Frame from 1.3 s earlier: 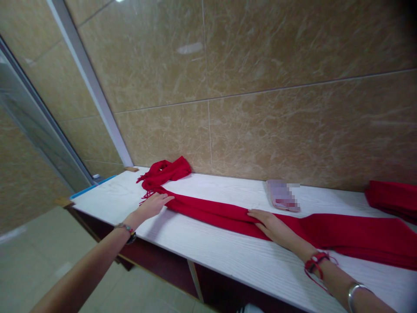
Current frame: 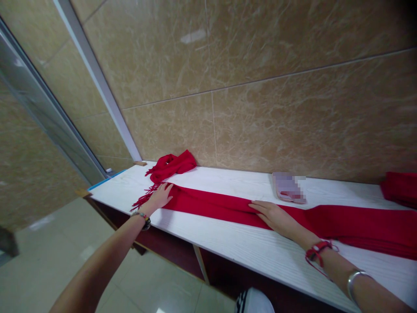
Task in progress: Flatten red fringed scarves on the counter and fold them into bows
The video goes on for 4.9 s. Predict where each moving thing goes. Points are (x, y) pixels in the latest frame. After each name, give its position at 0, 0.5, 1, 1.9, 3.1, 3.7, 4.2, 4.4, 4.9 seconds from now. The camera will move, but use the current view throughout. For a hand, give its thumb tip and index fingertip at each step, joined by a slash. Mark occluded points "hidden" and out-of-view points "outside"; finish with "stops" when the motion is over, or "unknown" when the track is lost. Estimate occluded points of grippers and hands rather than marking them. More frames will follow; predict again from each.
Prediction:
red fringed scarf: (255, 215) (258, 213) (256, 213) (260, 212) (260, 210) (266, 210) stops
left hand: (169, 196)/(173, 188) (164, 187)/(168, 187) (157, 194)/(161, 193) (251, 213)/(258, 213) (252, 218)/(257, 209) (263, 224)/(266, 210) (271, 224)/(273, 214) (266, 218)/(276, 211) (282, 225)/(282, 209)
right hand: (257, 212)/(248, 206) (261, 208)/(250, 201) (269, 217)/(253, 207) (303, 227)/(290, 219) (288, 225)/(284, 209) (359, 214)/(349, 198) (332, 237)/(314, 218) (332, 229)/(317, 222) (328, 220)/(318, 213)

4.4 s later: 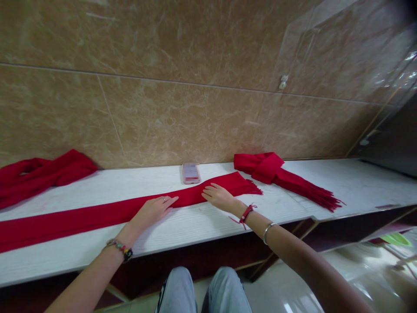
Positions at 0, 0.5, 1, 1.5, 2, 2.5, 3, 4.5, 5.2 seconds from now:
red fringed scarf: (169, 200) (169, 199) (169, 199) (170, 200) (170, 199) (170, 200) (166, 202) (165, 205) (158, 207)
left hand: (171, 207)/(178, 198) (182, 208)/(182, 195) (187, 199)/(188, 199) (183, 204)/(190, 194) (184, 203)/(185, 202) (175, 206)/(178, 206) (159, 207)/(162, 207) (114, 221)/(123, 217) (107, 215)/(114, 214)
right hand: (208, 197)/(203, 196) (207, 192)/(203, 190) (199, 196)/(195, 193) (202, 200)/(195, 197) (198, 200)/(198, 201) (195, 203)/(196, 205) (173, 208)/(171, 204) (147, 217)/(145, 214) (156, 216)/(155, 218)

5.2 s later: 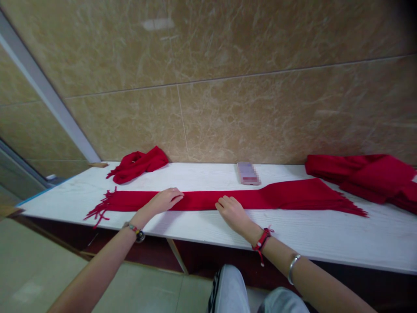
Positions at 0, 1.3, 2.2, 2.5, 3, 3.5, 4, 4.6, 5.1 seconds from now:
red fringed scarf: (220, 199) (290, 167) (296, 192) (284, 189) (274, 187) stops
left hand: (182, 197)/(185, 197) (293, 142)/(290, 144) (323, 179)/(323, 171) (268, 201)/(273, 192) (263, 193)/(267, 195) (266, 191)/(269, 193) (273, 193)/(274, 192) (271, 198)/(271, 194) (269, 192)/(273, 190)
right hand: (219, 208)/(218, 209) (316, 154)/(310, 160) (344, 190)/(336, 189) (334, 191)/(328, 190) (325, 189)/(326, 194) (313, 192)/(311, 195) (311, 193)/(307, 191) (313, 191)/(307, 191) (313, 188)/(307, 189)

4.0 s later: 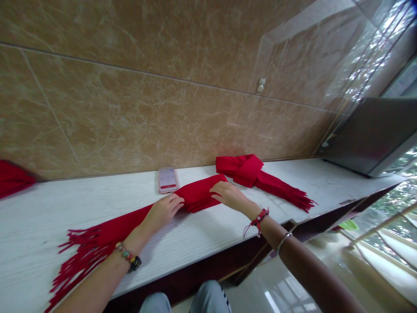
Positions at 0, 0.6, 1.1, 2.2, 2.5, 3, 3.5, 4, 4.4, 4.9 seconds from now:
left hand: (181, 205)/(184, 203) (182, 210)/(182, 205) (179, 204)/(183, 201) (171, 211)/(178, 206) (159, 209)/(168, 207) (134, 220)/(151, 217) (110, 226)/(130, 218) (114, 240)/(129, 224) (118, 227)/(126, 219) (131, 225)/(138, 213)
right hand: (211, 196)/(209, 194) (212, 194)/(210, 195) (212, 191)/(209, 193) (208, 191)/(206, 179) (215, 193)/(210, 189) (223, 187)/(219, 180) (167, 215)/(162, 201) (149, 229)/(143, 218) (147, 230)/(143, 216) (149, 226)/(151, 210)

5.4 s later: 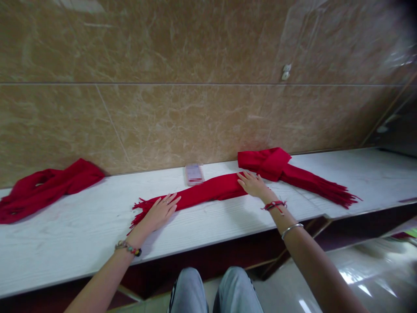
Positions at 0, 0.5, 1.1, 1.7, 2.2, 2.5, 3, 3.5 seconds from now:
red fringed scarf: (203, 192) (203, 192) (203, 194) (204, 190) (215, 177) (231, 181) (233, 182) (230, 186)
left hand: (176, 207)/(181, 198) (174, 198)/(178, 198) (156, 201)/(156, 202) (158, 192)/(162, 193) (212, 151)/(214, 151) (244, 157)/(241, 161) (228, 171)/(227, 167) (229, 173)/(228, 175)
right hand: (242, 182)/(238, 178) (195, 214)/(190, 209) (161, 218)/(161, 218) (163, 204)/(163, 204) (229, 162)/(223, 159) (253, 170)/(247, 164) (260, 170)/(258, 172) (236, 178)/(233, 174)

